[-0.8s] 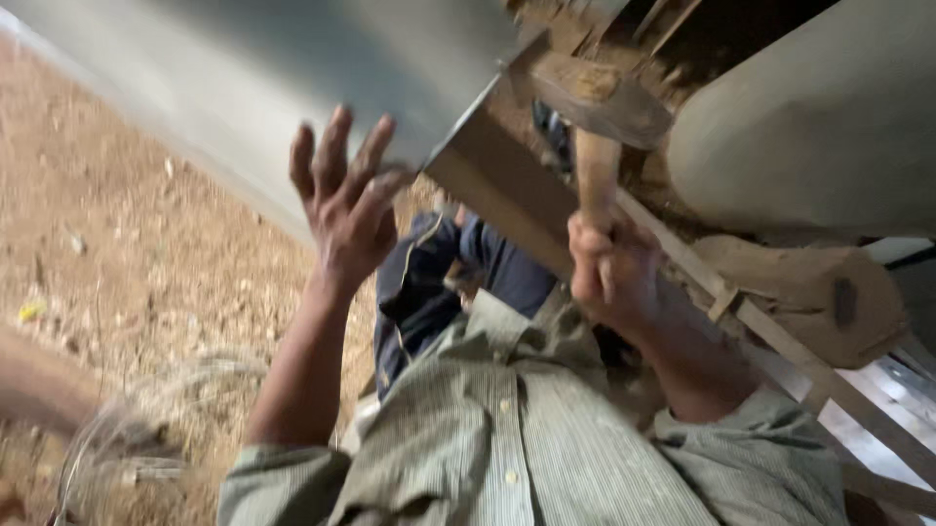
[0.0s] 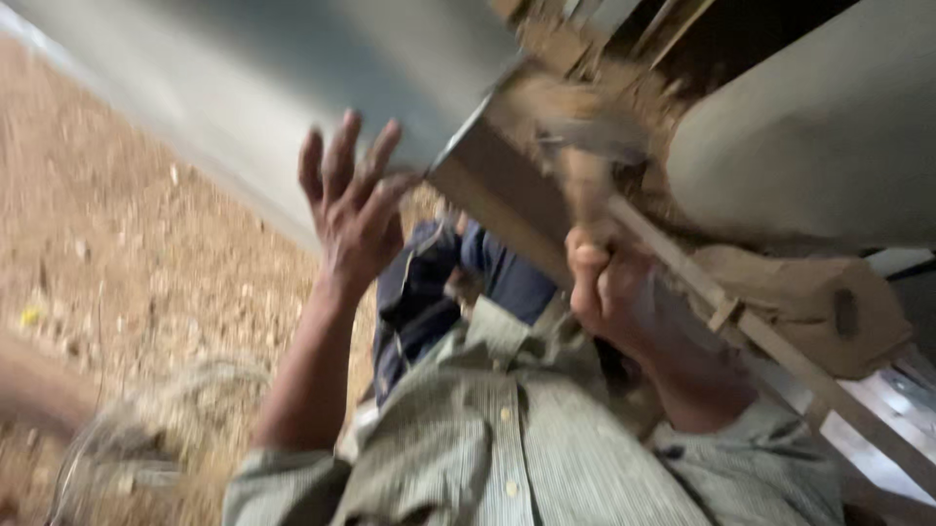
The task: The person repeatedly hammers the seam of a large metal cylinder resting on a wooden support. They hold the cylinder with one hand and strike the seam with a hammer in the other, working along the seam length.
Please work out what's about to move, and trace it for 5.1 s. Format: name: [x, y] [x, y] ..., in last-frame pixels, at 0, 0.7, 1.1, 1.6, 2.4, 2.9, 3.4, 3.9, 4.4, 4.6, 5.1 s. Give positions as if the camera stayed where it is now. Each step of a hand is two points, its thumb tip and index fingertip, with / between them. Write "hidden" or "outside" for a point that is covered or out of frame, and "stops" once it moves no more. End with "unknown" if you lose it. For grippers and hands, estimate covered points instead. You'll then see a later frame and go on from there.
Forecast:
wooden-handled hammer: [585, 172] [500, 161] [567, 152] [473, 264] [507, 218] [522, 217] [557, 202] [563, 161] [509, 165] [507, 167] [557, 183]
large shiny sheet-metal cylinder: [285, 76] [282, 67] [285, 91] [288, 72] [287, 83] [282, 93] [284, 101] [283, 84] [274, 73] [280, 89] [305, 111]
left hand: [394, 173]/[416, 172] [400, 167]/[423, 168] [380, 189]/[406, 165] [362, 198]/[391, 172] [366, 196]/[399, 165] [364, 199]/[395, 171] [355, 202]/[390, 177] [357, 207]/[387, 180] [356, 207]/[389, 185] [354, 202]/[387, 180] [354, 201]/[367, 175]
right hand: [565, 220]/[590, 224] [549, 231]/[564, 236] [558, 241]/[550, 257] [476, 283]/[454, 305] [517, 283]/[511, 300] [537, 281]/[533, 280] [575, 242]/[590, 248] [564, 217]/[557, 211] [549, 226]/[560, 226] [558, 229]/[552, 225] [573, 223]/[592, 226]

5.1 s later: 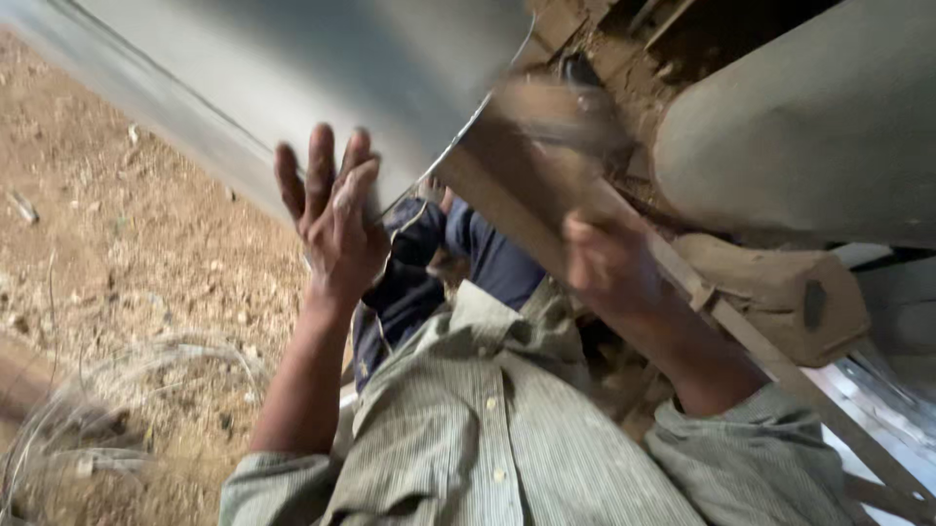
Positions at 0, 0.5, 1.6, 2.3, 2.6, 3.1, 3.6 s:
wooden-handled hammer: [567, 168] [588, 180] [534, 168] [726, 200] [802, 322] [831, 352] hidden
large shiny sheet-metal cylinder: [300, 73] [285, 53] [285, 53] [391, 106] stops
left hand: [358, 176]/[375, 149] [371, 177]/[382, 151] [371, 177]/[392, 153] [404, 278]/[398, 259] [419, 245]/[423, 232] [445, 228]/[457, 220] [350, 235]/[375, 231]
right hand: [582, 209]/[600, 214] [572, 213]/[573, 220] [560, 225]/[565, 224] [704, 273]/[653, 284] [766, 315]/[761, 326] [777, 352]/[776, 365] [768, 260]/[779, 266]

